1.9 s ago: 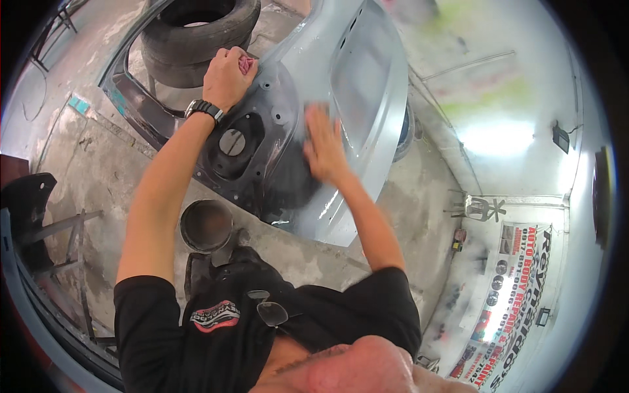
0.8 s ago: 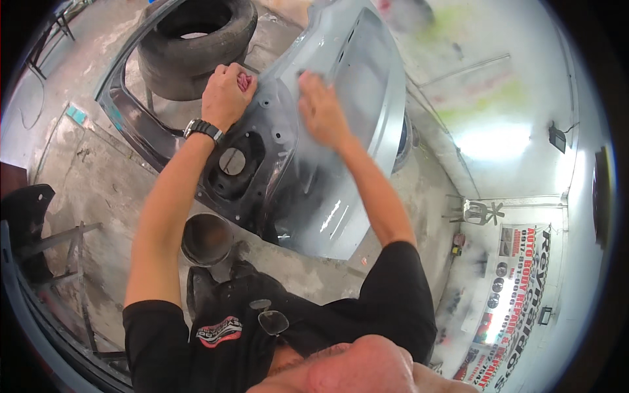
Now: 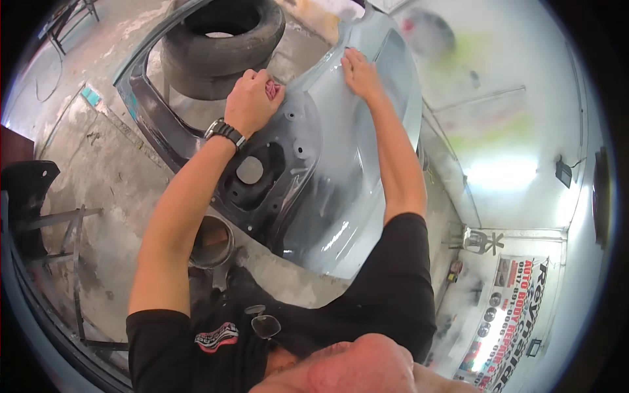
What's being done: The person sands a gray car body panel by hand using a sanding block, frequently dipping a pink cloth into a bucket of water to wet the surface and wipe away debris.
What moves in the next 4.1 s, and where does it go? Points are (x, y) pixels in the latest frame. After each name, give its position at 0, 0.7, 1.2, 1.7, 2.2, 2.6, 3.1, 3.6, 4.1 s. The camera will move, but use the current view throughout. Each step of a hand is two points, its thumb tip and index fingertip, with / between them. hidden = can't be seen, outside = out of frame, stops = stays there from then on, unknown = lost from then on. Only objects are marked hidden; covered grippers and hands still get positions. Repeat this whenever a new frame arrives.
pink cloth: (271, 90) (275, 90) (275, 93) (276, 96) (276, 95) (276, 95) (269, 96) (255, 94) (249, 89)
dark gray sanding block: (352, 56) (343, 62) (363, 42) (361, 38) (359, 36) (355, 35) (331, 78) (330, 73) (310, 86)
left hand: (281, 89)/(270, 82) (282, 89)/(271, 81) (283, 92)/(273, 83) (283, 95)/(273, 87) (282, 94)/(270, 86) (283, 95)/(272, 89) (279, 94)/(267, 88) (271, 94)/(259, 87) (265, 89)/(253, 84)
right hand: (341, 68)/(341, 58) (338, 67)/(336, 57) (355, 39)/(350, 34) (356, 37)/(354, 33) (351, 37)/(357, 36) (348, 38)/(351, 36) (324, 92)/(319, 78) (320, 93)/(322, 69) (301, 110)/(298, 83)

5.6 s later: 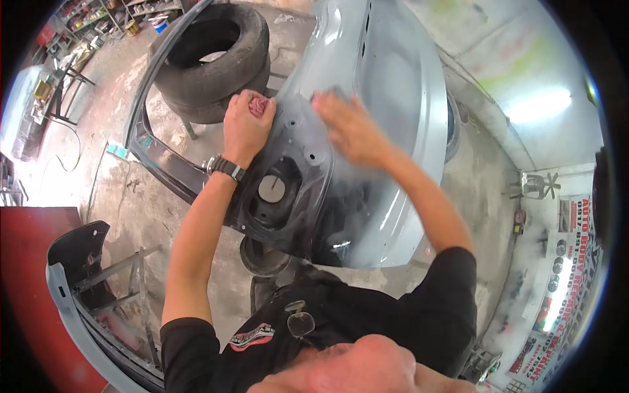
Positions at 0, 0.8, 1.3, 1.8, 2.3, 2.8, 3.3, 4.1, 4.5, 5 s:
pink cloth: (258, 105) (276, 100) (257, 96) (268, 102) (409, 180) (322, 89) (336, 93) (348, 93) (366, 92) (359, 94)
dark gray sanding block: (327, 102) (360, 31) (389, 164) (386, 238) (390, 215) (386, 208) (404, 165) (418, 142) (435, 114) (429, 104)
left hand: (273, 102)/(259, 100) (290, 94)/(276, 94) (277, 93)/(260, 89) (282, 99)/(282, 87) (408, 179)/(408, 176) (334, 90)/(335, 68) (347, 94)/(345, 72) (358, 93)/(357, 75) (376, 92)/(373, 76) (368, 95)/(364, 79)
right hand: (325, 123)/(317, 94) (342, 36)/(352, 24) (367, 174)/(385, 149) (365, 243)/(387, 225) (373, 217)/(389, 199) (369, 217)/(381, 195) (388, 172)/(397, 153) (402, 146)/(413, 132) (426, 108)/(430, 100) (422, 105)/(422, 93)

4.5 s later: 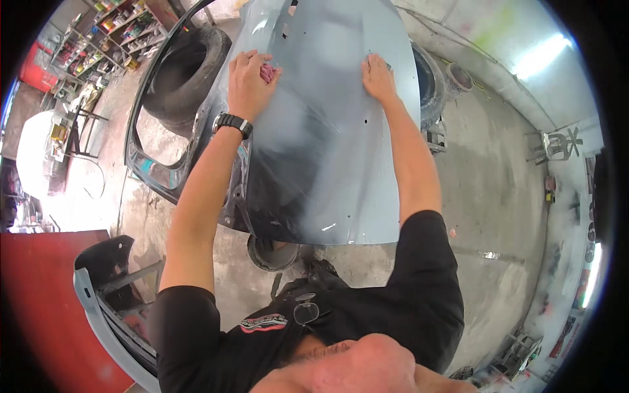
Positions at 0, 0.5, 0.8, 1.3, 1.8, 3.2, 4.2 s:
pink cloth: (267, 73) (262, 78) (268, 73) (261, 76) (263, 71) (255, 69) (258, 94)
dark gray sanding block: (377, 68) (369, 61) (376, 49) (373, 56) (381, 46) (381, 154) (372, 130)
left hand: (277, 69)/(268, 57) (271, 75)/(261, 62) (279, 70)/(267, 58) (275, 75)/(262, 63) (277, 70)/(263, 57) (269, 69)/(255, 58) (264, 91)/(250, 75)
right hand: (363, 66)/(369, 57) (361, 64)/(358, 53) (366, 50)/(365, 41) (361, 55)/(363, 48) (373, 43)/(374, 39) (359, 165)/(376, 141) (351, 145)/(365, 119)

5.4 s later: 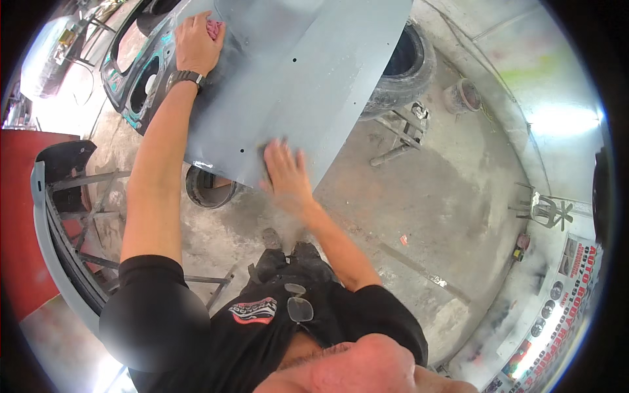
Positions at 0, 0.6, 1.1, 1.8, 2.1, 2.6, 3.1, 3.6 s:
dark gray sanding block: (276, 157) (319, 87) (336, 56) (305, 200) (287, 189) (249, 175) (277, 126) (321, 131)
right hand: (269, 175)/(274, 145) (313, 103)/(315, 82) (323, 69)/(333, 46) (290, 217)/(296, 190) (276, 212)/(273, 185) (247, 202)/(247, 175) (264, 155)/(273, 124) (295, 146)/(320, 121)

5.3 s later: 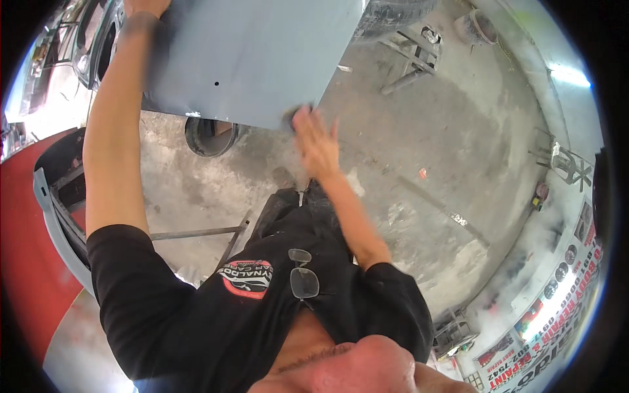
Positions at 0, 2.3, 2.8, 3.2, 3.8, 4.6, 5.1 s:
dark gray sanding block: (300, 119) (341, 61) (353, 41) (290, 137) (319, 66) (327, 36) (295, 36)
right hand: (296, 138)/(299, 113) (336, 78)/(335, 54) (347, 55)/(352, 33) (289, 138)/(290, 111) (320, 78)/(318, 51) (319, 58)/(326, 33) (285, 62)/(293, 30)

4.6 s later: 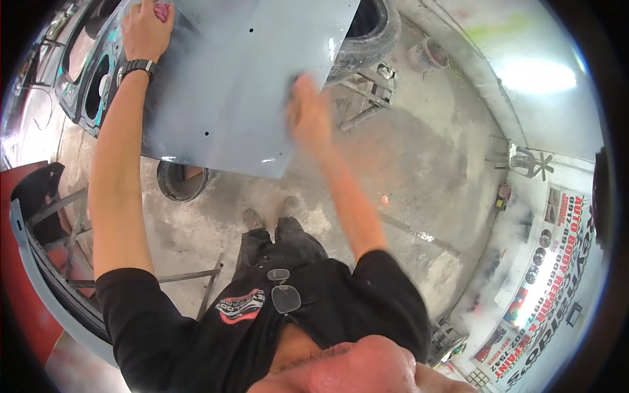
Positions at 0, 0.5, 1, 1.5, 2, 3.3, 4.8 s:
pink cloth: (161, 12) (168, 11) (170, 11) (171, 12) (172, 10) hidden (153, 26)
dark gray sanding block: (301, 86) (273, 87) (271, 75) (267, 73) (260, 68) (222, 154) (257, 52)
left hand: (177, 2)/outside (171, 5)/outside (180, 3)/outside (178, 5)/outside (182, 2)/outside outside (167, 13)/(152, 6)
right hand: (292, 108)/(300, 84) (263, 111)/(272, 81) (270, 89)/(273, 68) (262, 93)/(267, 67) (252, 94)/(262, 63) (226, 182)/(223, 154) (251, 64)/(260, 36)

